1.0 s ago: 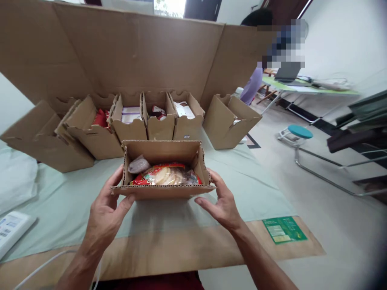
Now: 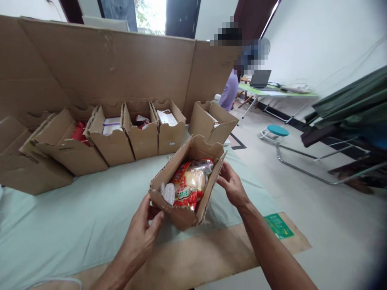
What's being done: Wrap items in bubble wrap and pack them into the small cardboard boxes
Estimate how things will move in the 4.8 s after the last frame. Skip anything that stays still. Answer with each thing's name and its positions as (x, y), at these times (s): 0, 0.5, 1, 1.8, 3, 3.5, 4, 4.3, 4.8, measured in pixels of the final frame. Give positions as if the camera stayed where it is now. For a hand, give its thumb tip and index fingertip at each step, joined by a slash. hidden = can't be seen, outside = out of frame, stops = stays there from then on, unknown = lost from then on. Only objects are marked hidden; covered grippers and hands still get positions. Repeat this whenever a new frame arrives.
small cardboard box with red snack packet: (187, 183) (192, 157) (204, 153) (206, 139) (193, 125) stops
small cardboard box with white carton: (169, 128) (169, 128) (169, 128) (169, 128) (169, 128) (169, 128) (165, 125) (168, 140) (218, 202)
left hand: (165, 207)/(162, 194) (177, 178)/(172, 165) (195, 186)/(181, 168) (211, 171)/(191, 154) (193, 163)/(186, 150) unknown
right hand: (213, 174)/(211, 158) (212, 148)/(211, 138) unknown

